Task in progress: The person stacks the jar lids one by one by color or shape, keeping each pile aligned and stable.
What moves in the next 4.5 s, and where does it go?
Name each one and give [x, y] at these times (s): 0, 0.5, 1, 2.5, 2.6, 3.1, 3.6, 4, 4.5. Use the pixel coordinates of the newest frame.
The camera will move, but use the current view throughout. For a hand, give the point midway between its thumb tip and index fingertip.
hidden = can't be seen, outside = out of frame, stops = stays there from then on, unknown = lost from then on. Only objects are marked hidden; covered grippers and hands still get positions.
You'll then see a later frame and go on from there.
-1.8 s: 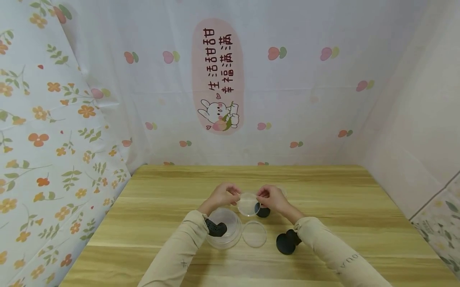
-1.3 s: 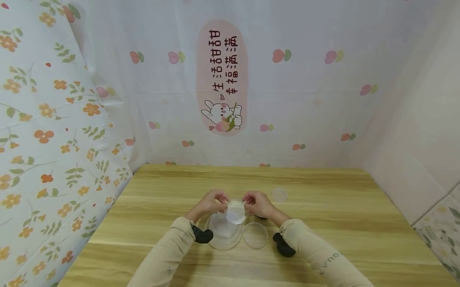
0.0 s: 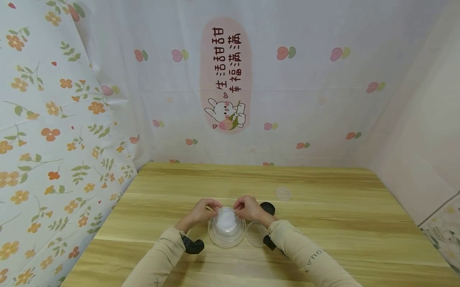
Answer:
clear round plastic lid: [258, 234] [258, 234] [258, 234] [258, 234] [258, 234] [261, 233] [267, 232] [270, 230] [271, 231]
left hand: [222, 212] [222, 211] [225, 208] [261, 219] [260, 220] [259, 221] [262, 223] stops
right hand: [236, 212] [238, 213] [242, 212] [274, 228] [273, 228] [273, 228] [277, 224] stops

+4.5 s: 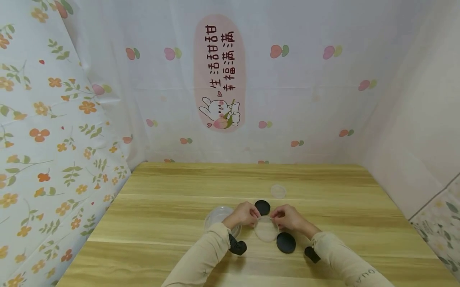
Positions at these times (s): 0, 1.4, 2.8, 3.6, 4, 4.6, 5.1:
clear round plastic lid: [267, 229] [238, 208] [221, 217] stops
left hand: [260, 221] [234, 200] [216, 208] [218, 209] [218, 208] [220, 202] [231, 194]
right hand: [275, 220] [248, 200] [231, 208] [232, 209] [232, 208] [240, 206] [255, 202]

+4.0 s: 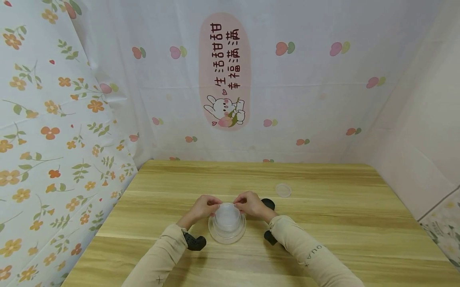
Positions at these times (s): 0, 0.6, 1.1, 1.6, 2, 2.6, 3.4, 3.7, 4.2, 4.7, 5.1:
left hand: [223, 206] [224, 200] [236, 193] [255, 187] [269, 186] [279, 189] [280, 192] [281, 192] [282, 195] stops
right hand: [237, 206] [244, 205] [260, 200] [281, 196] [296, 195] [300, 192] [294, 192] [294, 191] [296, 195] stops

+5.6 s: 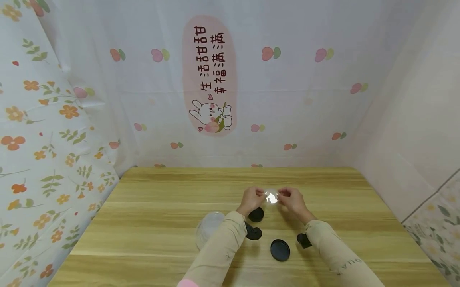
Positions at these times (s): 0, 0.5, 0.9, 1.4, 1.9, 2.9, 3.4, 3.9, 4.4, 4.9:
small clear plastic lid: [271, 196] [265, 193] [259, 193] [241, 201] [227, 210] [215, 221] stops
left hand: [268, 195] [263, 190] [255, 190] [238, 197] [223, 205] [211, 217] [211, 217] [212, 215] [219, 211] [243, 211]
right hand: [281, 195] [275, 191] [268, 193] [251, 199] [235, 205] [222, 217] [221, 218] [222, 216] [238, 210] [262, 214]

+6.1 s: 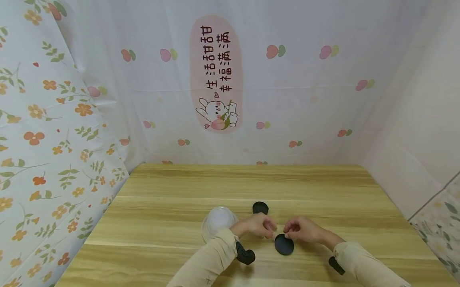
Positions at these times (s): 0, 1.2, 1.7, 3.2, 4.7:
black round lid: [284, 244] [284, 227] [284, 227] [260, 206] [261, 209]
left hand: [277, 235] [280, 225] [280, 226] [257, 203] [257, 204]
right hand: [288, 235] [290, 223] [289, 223] [269, 202] [269, 204]

